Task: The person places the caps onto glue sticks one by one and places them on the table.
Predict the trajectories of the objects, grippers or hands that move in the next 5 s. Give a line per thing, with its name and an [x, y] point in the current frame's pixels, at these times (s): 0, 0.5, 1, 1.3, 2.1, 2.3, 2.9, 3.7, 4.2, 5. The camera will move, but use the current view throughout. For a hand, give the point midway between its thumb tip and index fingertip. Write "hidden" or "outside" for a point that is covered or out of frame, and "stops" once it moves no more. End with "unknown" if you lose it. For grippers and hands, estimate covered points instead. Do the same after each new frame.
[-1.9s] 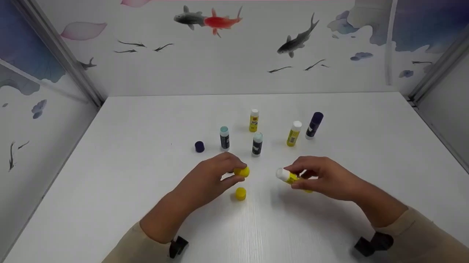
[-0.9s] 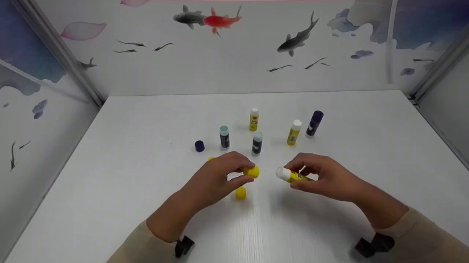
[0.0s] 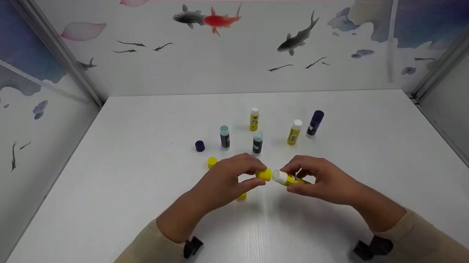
yellow glue stick cap: [265, 175] [268, 177] [267, 180] [268, 181] [269, 182] [269, 182] [271, 182] [272, 183] [273, 184] [278, 183]
left hand: [269, 178] [271, 181] [271, 183] [272, 183] [274, 186] [274, 186] [277, 185] [279, 186] [281, 187] [283, 187]

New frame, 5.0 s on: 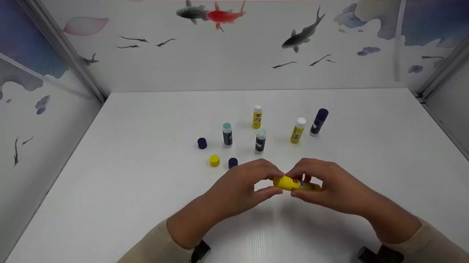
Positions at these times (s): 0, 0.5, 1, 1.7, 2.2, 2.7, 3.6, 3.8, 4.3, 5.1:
yellow glue stick: [300, 185] [303, 185] [308, 176] [318, 159] [326, 148] [331, 140] [337, 129] [336, 129] [335, 127] [331, 126]
yellow glue stick cap: [281, 182] [286, 181] [293, 171] [313, 146] [327, 134] [337, 127] [345, 116] [343, 116] [342, 114] [340, 114]
left hand: [286, 186] [280, 184] [277, 182] [272, 179] [269, 178] [267, 177] [264, 180] [264, 181] [262, 181] [258, 185]
right hand: [291, 188] [295, 186] [301, 177] [317, 156] [327, 143] [334, 135] [341, 123] [340, 123] stops

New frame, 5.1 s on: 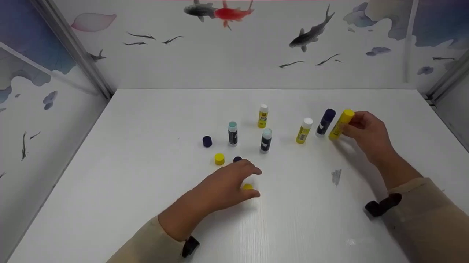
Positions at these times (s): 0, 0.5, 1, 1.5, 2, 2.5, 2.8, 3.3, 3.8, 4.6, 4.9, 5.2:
left hand: [263, 184] [262, 186] [260, 187] [259, 188] [259, 190] [259, 191] stops
right hand: [345, 121] [342, 121] [341, 122] [342, 123] [343, 129] [330, 132] [322, 132] [314, 130] [308, 130] [306, 129] stops

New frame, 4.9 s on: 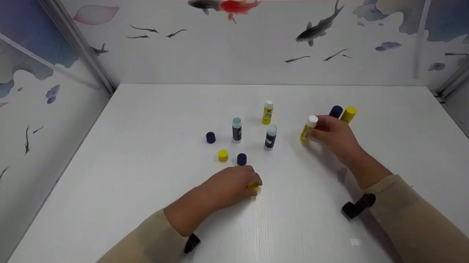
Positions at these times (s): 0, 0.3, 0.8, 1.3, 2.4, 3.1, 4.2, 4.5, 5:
yellow glue stick: [309, 129] [309, 129] [309, 130] [312, 133] [312, 142] [308, 148] [308, 159] [306, 163] [300, 170]
yellow glue stick cap: [254, 188] [254, 188] [254, 189] [256, 189] [265, 182] [274, 175] [272, 161] stops
left hand: [263, 191] [262, 191] [263, 192] [264, 191] [272, 185] [281, 177] [276, 166] stops
right hand: [310, 127] [309, 128] [311, 129] [313, 130] [312, 139] [308, 145] [303, 156] [301, 161] [296, 169]

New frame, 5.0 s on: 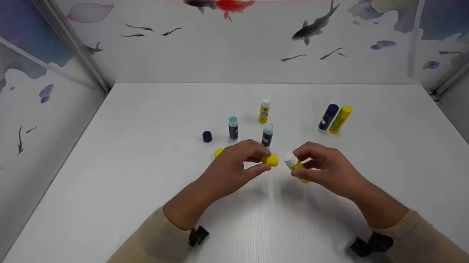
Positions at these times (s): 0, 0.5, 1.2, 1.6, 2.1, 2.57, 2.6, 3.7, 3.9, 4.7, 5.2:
yellow glue stick: [297, 168] [294, 171] [295, 173] [296, 173] [297, 175] [297, 176] [297, 176] [299, 177] [299, 177] [299, 177] [300, 171]
yellow glue stick cap: [271, 159] [273, 162] [274, 168] [275, 170] [276, 172] [277, 173] [277, 173] [279, 174] [279, 174] [279, 173] [281, 167]
left hand: [274, 164] [275, 167] [277, 171] [277, 173] stops
right hand: [293, 167] [289, 172] [288, 174] [288, 176] [287, 178] [287, 179] [287, 179] [287, 179] [287, 179] [287, 178] [291, 173]

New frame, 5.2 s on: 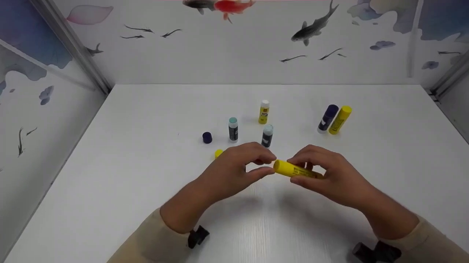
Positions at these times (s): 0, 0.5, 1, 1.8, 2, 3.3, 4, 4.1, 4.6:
yellow glue stick: [300, 172] [309, 165] [323, 158] [342, 147] [347, 143] [356, 134] [358, 131] stops
yellow glue stick cap: [281, 167] [291, 157] [315, 144] [341, 131] [349, 128] [365, 120] [368, 118] stops
left hand: [278, 168] [262, 151] [258, 149] [249, 145] [249, 145] [247, 146] stops
right hand: [291, 174] [301, 161] [317, 152] [340, 140] [346, 136] [361, 126] [362, 124] stops

